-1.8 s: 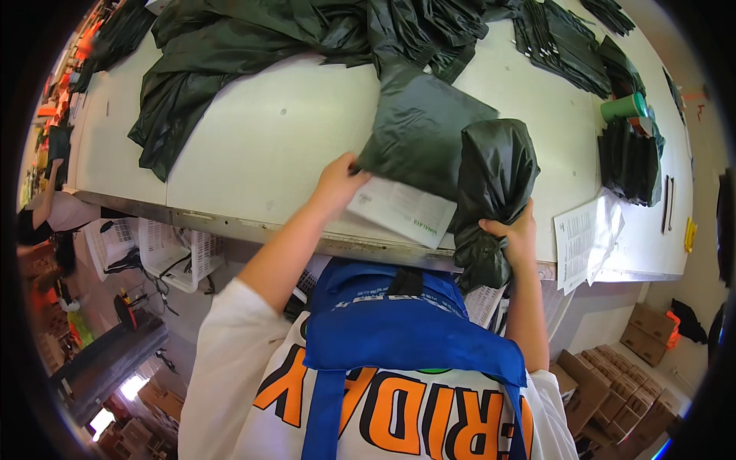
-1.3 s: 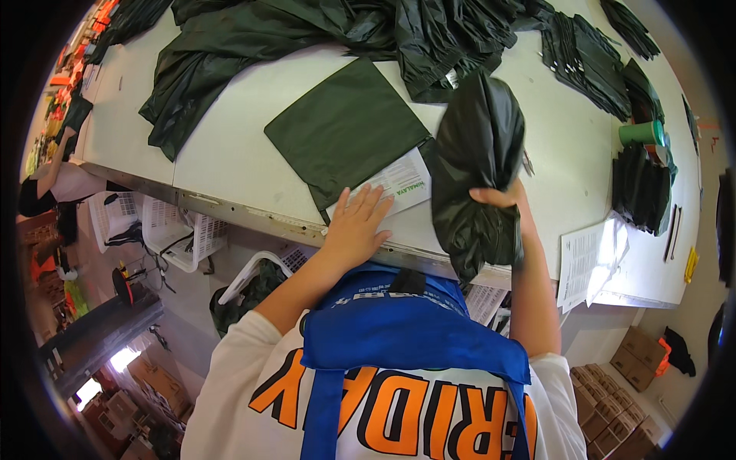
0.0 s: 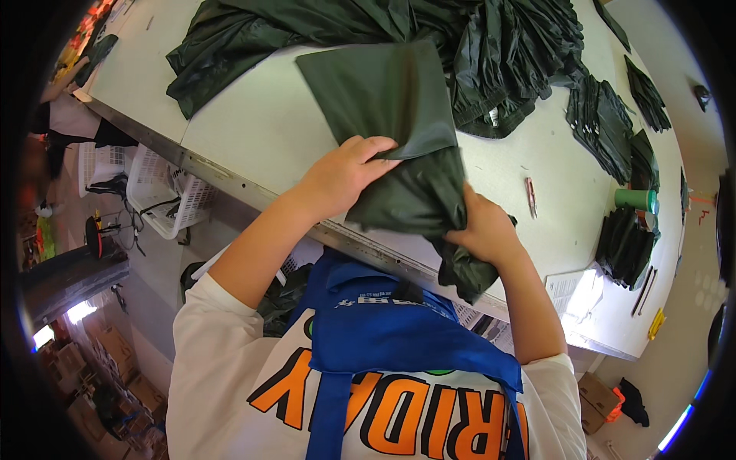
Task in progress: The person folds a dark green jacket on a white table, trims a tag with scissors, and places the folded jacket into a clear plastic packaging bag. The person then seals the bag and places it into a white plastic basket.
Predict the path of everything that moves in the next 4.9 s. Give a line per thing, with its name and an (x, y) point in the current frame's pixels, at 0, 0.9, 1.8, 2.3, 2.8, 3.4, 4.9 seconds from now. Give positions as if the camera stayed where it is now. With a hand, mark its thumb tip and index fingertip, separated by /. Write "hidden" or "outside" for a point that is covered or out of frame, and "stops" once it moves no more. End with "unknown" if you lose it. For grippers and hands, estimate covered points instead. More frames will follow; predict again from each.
dark green packaging pouch with clear front: (382, 101) (371, 125) (455, 132) (518, 146) (538, 164) (549, 182) (481, 168)
folded dark green jacket: (431, 207) (458, 208) (446, 269) (483, 240) (507, 254) (506, 275) (454, 242)
white printed paper insert: hidden hidden hidden (496, 137) (516, 147) (527, 161) hidden
left hand: (373, 176)/(395, 163) (433, 181)/(437, 164) (473, 243)/(486, 237) (423, 190)/(440, 138) (436, 198)/(455, 174) (449, 224)/(455, 188) (447, 222)/(449, 213)
right hand: (452, 235)/(465, 176) (448, 236)/(471, 173) (463, 208)/(472, 189) (502, 200)/(503, 193) (527, 239)/(528, 219) (533, 257)/(532, 238) (486, 209)/(492, 201)

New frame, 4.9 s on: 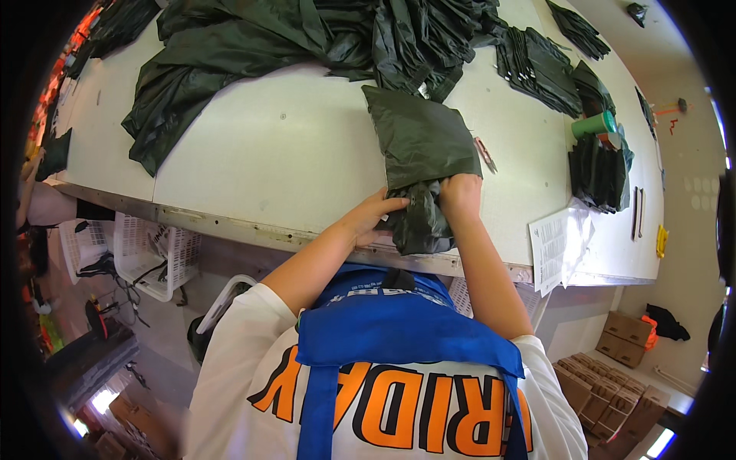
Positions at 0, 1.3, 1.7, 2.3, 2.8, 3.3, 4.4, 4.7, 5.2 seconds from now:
dark green packaging pouch with clear front: (423, 140) (409, 149) (402, 151) (409, 154) (403, 155) (400, 152) (387, 176) (423, 137) (422, 221)
folded dark green jacket: (421, 216) (432, 209) (409, 208) (413, 230) (402, 231) (421, 221) (405, 242) (408, 210) (391, 180)
left hand: (405, 198)/(408, 192) (436, 229)/(434, 194) (421, 239)/(427, 226) (412, 223)/(397, 184) (394, 223)/(367, 174) (412, 242)/(416, 215) (369, 241)/(347, 207) (352, 167)/(349, 145) (367, 169)/(362, 168)
right hand: (442, 176)/(445, 168) (434, 175)/(434, 177) (421, 193)/(422, 192) (407, 167)/(414, 142) (384, 180)/(387, 151) (397, 168)/(400, 146) (434, 206)/(437, 205) (461, 182)/(462, 179) (427, 160)/(436, 137)

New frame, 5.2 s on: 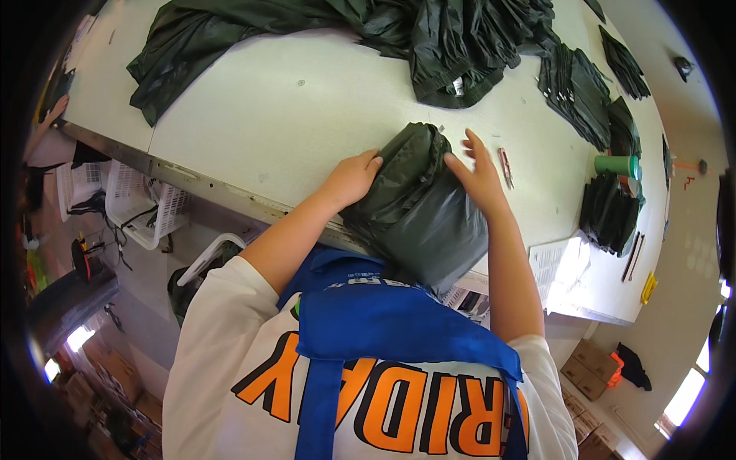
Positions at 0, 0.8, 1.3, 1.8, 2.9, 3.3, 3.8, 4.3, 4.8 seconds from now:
dark green packaging pouch with clear front: (428, 224) (441, 146) (440, 152) (440, 151) (451, 166) (456, 162) (459, 158) (452, 165) (506, 208)
folded dark green jacket: (405, 175) (434, 196) (432, 198) (427, 192) (435, 210) (444, 204) (453, 194) (453, 203) (505, 204)
white printed paper insert: hidden (437, 122) (437, 129) (434, 130) (449, 145) (454, 145) (458, 135) (453, 138) hidden
left hand: (382, 157)/(376, 154) (408, 219)/(427, 198) (402, 210)/(412, 194) (387, 208)/(383, 169) (378, 213)/(396, 189) (395, 189)/(405, 182) (405, 198)/(416, 192) (409, 242)/(446, 217) (421, 197)/(481, 159)
right hand: (448, 162)/(462, 140) (476, 243)/(484, 228) (444, 233)/(448, 224) (435, 217)/(431, 219) (405, 251)/(405, 244) (403, 236)/(407, 211) (396, 198)/(409, 176) (484, 229)/(493, 218) (588, 250)/(568, 190)

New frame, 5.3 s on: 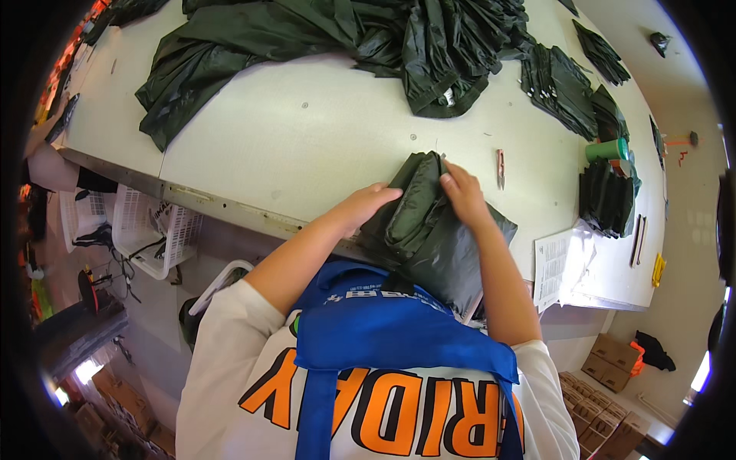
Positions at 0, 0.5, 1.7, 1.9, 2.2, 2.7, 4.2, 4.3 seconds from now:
dark green packaging pouch with clear front: (449, 244) (442, 246) (451, 253) (453, 252) (454, 247) (457, 238) (463, 198) (465, 192)
folded dark green jacket: (416, 205) (416, 214) (432, 225) (440, 222) (442, 226) (424, 240) (425, 186) (427, 180)
left hand: (403, 198)/(395, 194) (416, 213)/(409, 202) (431, 218)/(424, 220) (426, 213)/(425, 210) (426, 204)/(422, 200) (420, 179)/(418, 177) (396, 180)/(394, 177) (397, 184)/(394, 180)
right hand: (441, 178)/(446, 160) (438, 196)/(438, 164) (460, 219)/(458, 187) (478, 212)/(469, 181) (471, 191)/(468, 175) (440, 200)/(443, 188) (421, 231)/(422, 200) (425, 222)/(429, 193)

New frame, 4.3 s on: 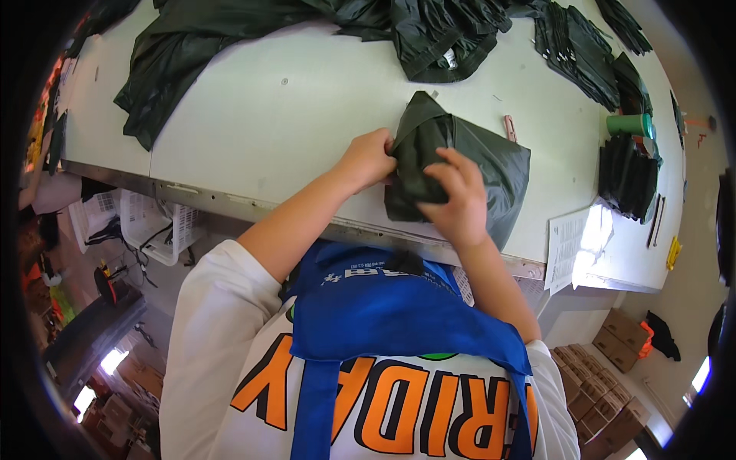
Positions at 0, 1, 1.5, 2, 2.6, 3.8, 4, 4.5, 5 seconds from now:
dark green packaging pouch with clear front: (469, 172) (468, 170) (461, 170) (452, 168) (440, 188) (437, 187) (436, 186) (445, 185) (446, 188)
folded dark green jacket: (423, 161) (434, 160) (427, 154) (429, 152) (407, 190) (398, 188) (400, 188) hidden hidden
left hand: (393, 163)/(389, 158) (407, 196)/(403, 175) (401, 205)/(389, 193) (402, 208)/(393, 195) (382, 167)/(373, 161) (378, 193)/(373, 185) (385, 188)/(381, 180) (403, 197)/(400, 185) (412, 180)/(406, 174)
right hand: (423, 208)/(424, 178) (440, 183)/(451, 157) (423, 203)/(410, 193) (411, 209)/(405, 195) (417, 168)/(423, 130) (383, 200)/(398, 153) (395, 185)/(406, 142) (397, 195)/(408, 171) (421, 220)/(429, 208)

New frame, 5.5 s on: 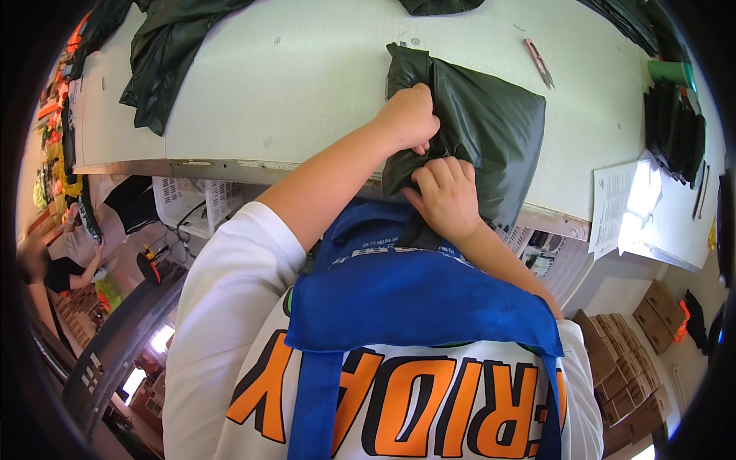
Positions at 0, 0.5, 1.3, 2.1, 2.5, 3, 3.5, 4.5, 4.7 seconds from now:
dark green packaging pouch with clear front: (471, 132) (469, 135) (467, 136) (453, 132) (443, 117) (427, 139) (436, 152) (442, 142) (441, 137)
left hand: (431, 119)/(426, 113) (432, 119)/(428, 112) (434, 118)/(426, 117) (407, 149)/(395, 143) (400, 173)/(391, 171) (378, 169)/(366, 165) (394, 98)/(384, 88) (410, 100)/(405, 91) (410, 111)/(409, 91)
right hand: (413, 193)/(419, 182) (413, 190)/(422, 181) (410, 190)/(419, 180) (416, 164)/(423, 161) (405, 149)/(410, 145) (410, 84)/(415, 66) (407, 90)/(425, 69) (417, 136)/(421, 129) (419, 120)/(421, 114)

